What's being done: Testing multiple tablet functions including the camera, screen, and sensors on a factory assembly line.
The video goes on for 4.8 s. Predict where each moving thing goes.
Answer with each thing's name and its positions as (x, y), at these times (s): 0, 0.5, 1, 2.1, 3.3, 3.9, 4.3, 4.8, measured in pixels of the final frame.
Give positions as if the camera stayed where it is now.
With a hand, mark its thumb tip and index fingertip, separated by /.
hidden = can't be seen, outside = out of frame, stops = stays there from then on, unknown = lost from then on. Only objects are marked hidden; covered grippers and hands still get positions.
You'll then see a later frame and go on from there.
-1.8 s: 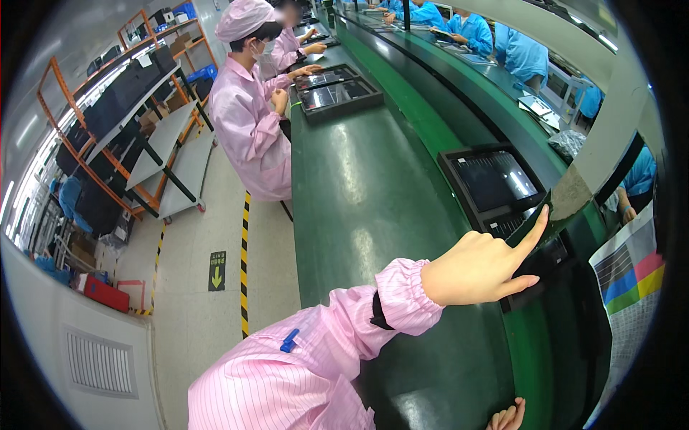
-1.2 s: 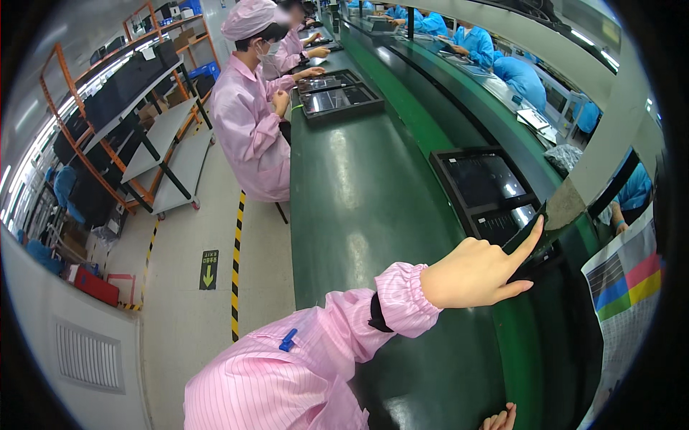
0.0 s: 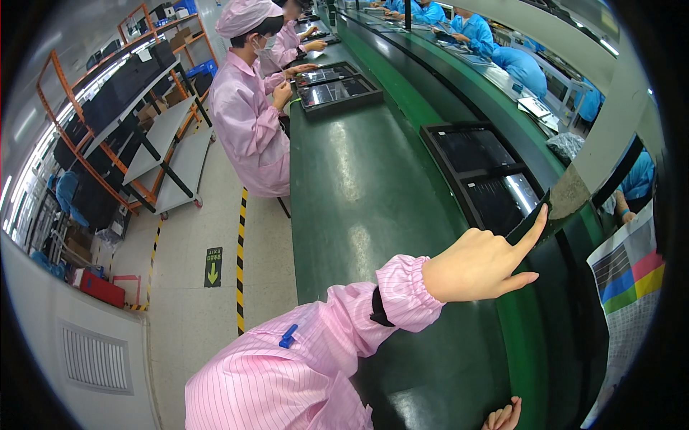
left hand: (527, 277)/(535, 206) (505, 196)/(469, 105) (321, 131)/(290, 109) (347, 139)/(260, 112) (307, 159)/(218, 131) (312, 156)/(227, 127) (312, 158)/(227, 131) (321, 152)/(249, 127)
right hand: (507, 414)/(514, 399) (514, 406)/(514, 398) (499, 416)/(513, 398) (502, 416)/(514, 398) (519, 401)/(516, 399) (501, 423)/(513, 399) (495, 417)/(512, 400) (522, 401)/(516, 397)

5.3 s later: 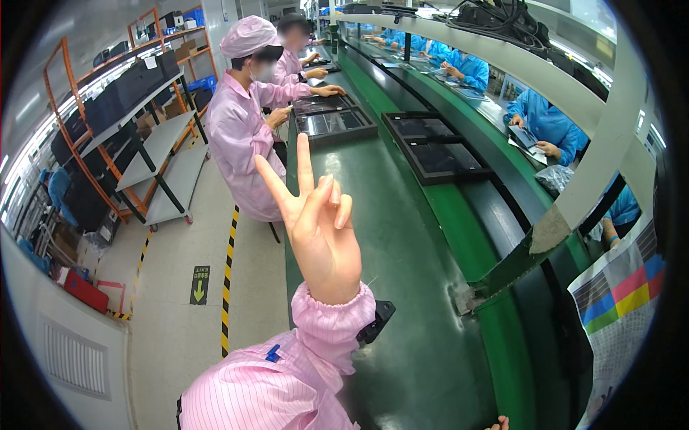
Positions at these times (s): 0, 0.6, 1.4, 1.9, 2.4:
left hand: (324, 188)/(260, 156) (323, 188)/(259, 156) (348, 188)/(283, 139) (340, 176)/(299, 135) (483, 304)/(486, 282)
right hand: (507, 420)/(502, 416) (494, 428)/(502, 416) outside/(500, 418) (503, 427)/(501, 418) (509, 419)/(503, 416)

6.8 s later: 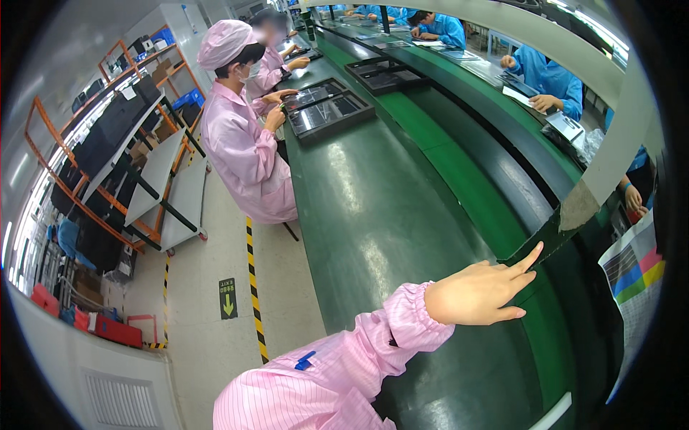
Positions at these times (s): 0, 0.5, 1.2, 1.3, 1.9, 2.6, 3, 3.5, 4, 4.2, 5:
black two-slot tray: hidden (511, 419) (499, 411) (495, 411) (497, 399) (500, 403) stops
left hand: (514, 313)/(526, 273) (514, 305)/(527, 266) (511, 289)/(532, 260) (511, 289)/(533, 260) (518, 294)/(535, 265) (486, 332)/(499, 306) (484, 333)/(498, 306) (497, 339)/(505, 308) (496, 336)/(500, 335) (497, 338)/(500, 335) (492, 302)/(499, 302)

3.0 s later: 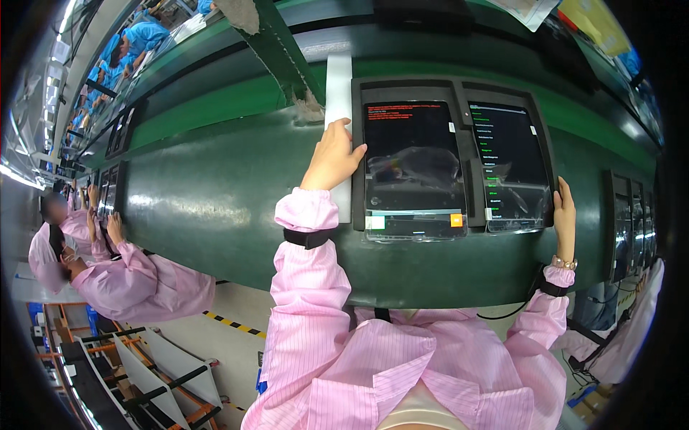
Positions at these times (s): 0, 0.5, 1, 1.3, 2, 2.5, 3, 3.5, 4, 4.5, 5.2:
white foam strip: (339, 113) (339, 113) (339, 113) (339, 113) (339, 113) (339, 134) (363, 157) (488, 169) (474, 171) (560, 164) (554, 161)
left hand: (364, 147)/(346, 122) (371, 136)/(345, 116) (363, 136)/(366, 132) (366, 136)/(365, 132) (329, 128)/(334, 120) (329, 139)/(317, 125) (321, 163)/(307, 131) (369, 229)/(365, 209) (374, 248)/(375, 227) (495, 267)/(501, 243) (491, 255)/(497, 229)
right hand: (557, 193)/(560, 176) (558, 194)/(560, 178) (558, 195)/(560, 180) (558, 195)/(560, 180) (501, 161)/(505, 132) (501, 161)/(507, 140) (421, 265)/(413, 246) (484, 234)/(496, 195) (483, 237)/(491, 199) (573, 219)/(573, 204) (571, 218)/(570, 201)

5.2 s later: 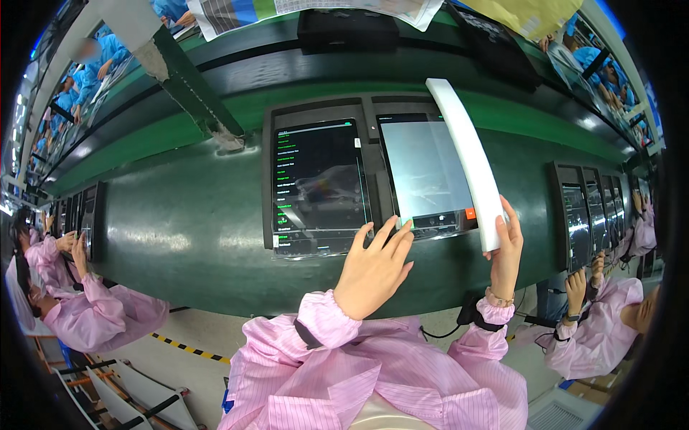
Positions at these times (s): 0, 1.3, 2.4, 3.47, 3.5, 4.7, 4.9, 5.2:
black tablet: (320, 187) (320, 187) (320, 187) (326, 215) (327, 221) (321, 210) (306, 135) (289, 40)
left hand: (408, 264)/(409, 237) (270, 169)/(270, 153) (264, 255)/(259, 236) (274, 259)/(283, 248) (274, 268)/(284, 255) (283, 279)/(293, 260) (255, 251)/(231, 178) (243, 165)/(193, 96)
right hand: (501, 216)/(500, 199) (447, 168)/(442, 140) (444, 183)/(435, 150) (438, 190)/(429, 166) (437, 182)/(427, 156) (398, 162)/(357, 166) (418, 87)/(364, 94) outside

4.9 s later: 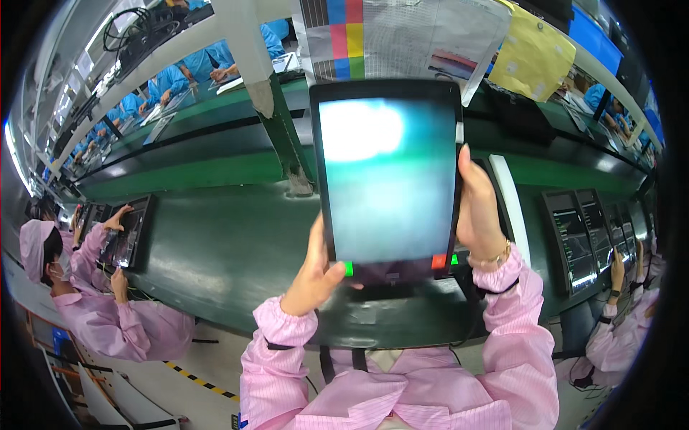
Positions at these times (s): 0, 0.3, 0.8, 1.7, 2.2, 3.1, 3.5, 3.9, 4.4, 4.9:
black tablet: (390, 181) (382, 109) (375, 111) (395, 159) (409, 155) (384, 174) (384, 173) (384, 173) (381, 206) (407, 263)
left hand: (348, 263)/(326, 208) (346, 196)/(305, 137) (343, 190)/(304, 138) (340, 151)/(316, 130) (359, 250)/(319, 195) (340, 281)/(309, 234) (341, 280)/(310, 233) unknown
right hand: (469, 148)/(436, 152) (458, 83)/(428, 83) (445, 79)/(416, 78) (472, 138)/(442, 131) (491, 142)/(461, 131) (489, 151)/(450, 142) (485, 151)/(446, 145) (485, 152)/(445, 145) (470, 183)/(436, 178) (549, 173)/(521, 143)

